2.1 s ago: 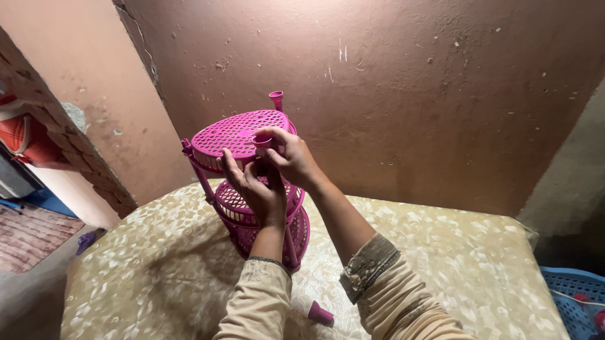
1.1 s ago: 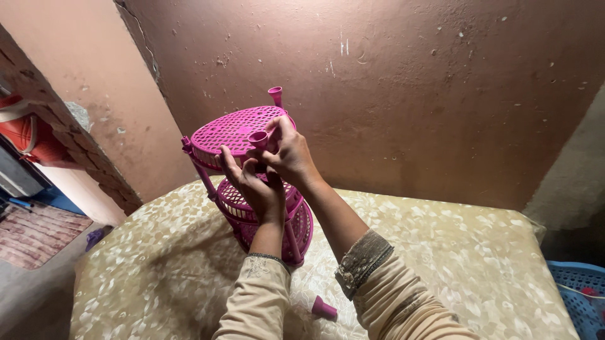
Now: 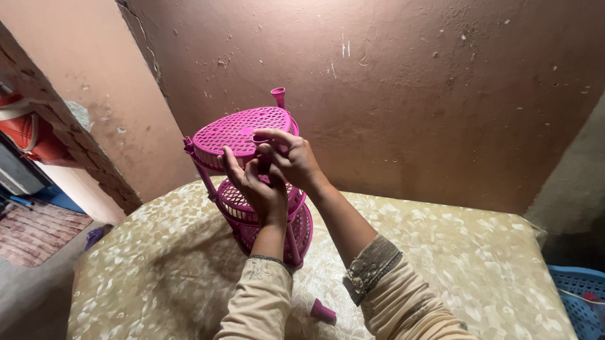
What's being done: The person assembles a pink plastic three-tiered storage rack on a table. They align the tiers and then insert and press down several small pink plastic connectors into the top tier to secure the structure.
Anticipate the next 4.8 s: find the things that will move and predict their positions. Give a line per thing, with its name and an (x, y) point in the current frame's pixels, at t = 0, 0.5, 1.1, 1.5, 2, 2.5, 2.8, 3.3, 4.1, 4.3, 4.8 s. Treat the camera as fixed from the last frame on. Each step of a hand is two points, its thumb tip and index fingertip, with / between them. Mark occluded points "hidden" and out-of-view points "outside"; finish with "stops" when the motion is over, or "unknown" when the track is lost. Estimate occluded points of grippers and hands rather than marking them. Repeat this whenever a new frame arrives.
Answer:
right hand: (262, 148)/(254, 131) (256, 156)/(249, 130) (249, 148)/(252, 137) (261, 143)/(253, 132) (253, 143)/(254, 110) (250, 147)/(258, 130) (261, 148)/(253, 120) (255, 151)/(257, 125) (259, 145)/(252, 128) (258, 146)/(261, 136) (262, 144)/(252, 128)

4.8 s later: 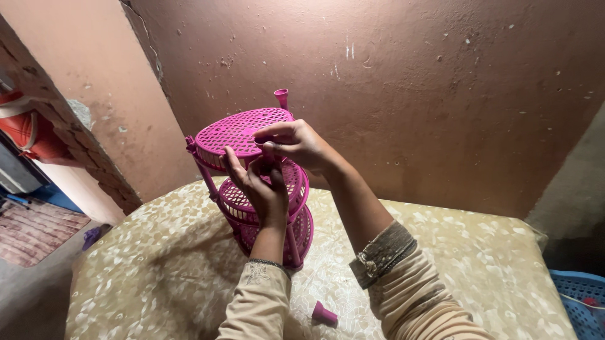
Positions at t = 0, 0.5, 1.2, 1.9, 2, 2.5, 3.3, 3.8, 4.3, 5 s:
right hand: (265, 145)/(255, 129) (262, 142)/(254, 116) (262, 146)/(253, 126) (268, 145)/(256, 132) (265, 145)/(258, 136) (256, 145)/(248, 124) (252, 146)/(256, 136) (254, 149)/(257, 124) (263, 153)/(254, 134) (257, 148)/(253, 134)

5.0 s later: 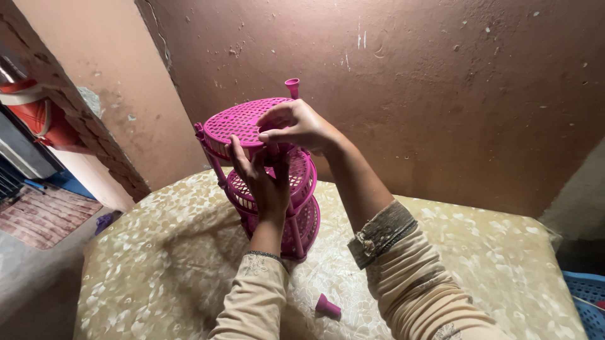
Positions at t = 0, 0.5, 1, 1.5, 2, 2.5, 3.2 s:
right hand: (263, 139)/(259, 124) (266, 135)/(267, 124) (244, 122)/(270, 105) (205, 120)/(221, 71) (199, 120)/(211, 66) (205, 126)/(218, 79) (202, 124)/(214, 68)

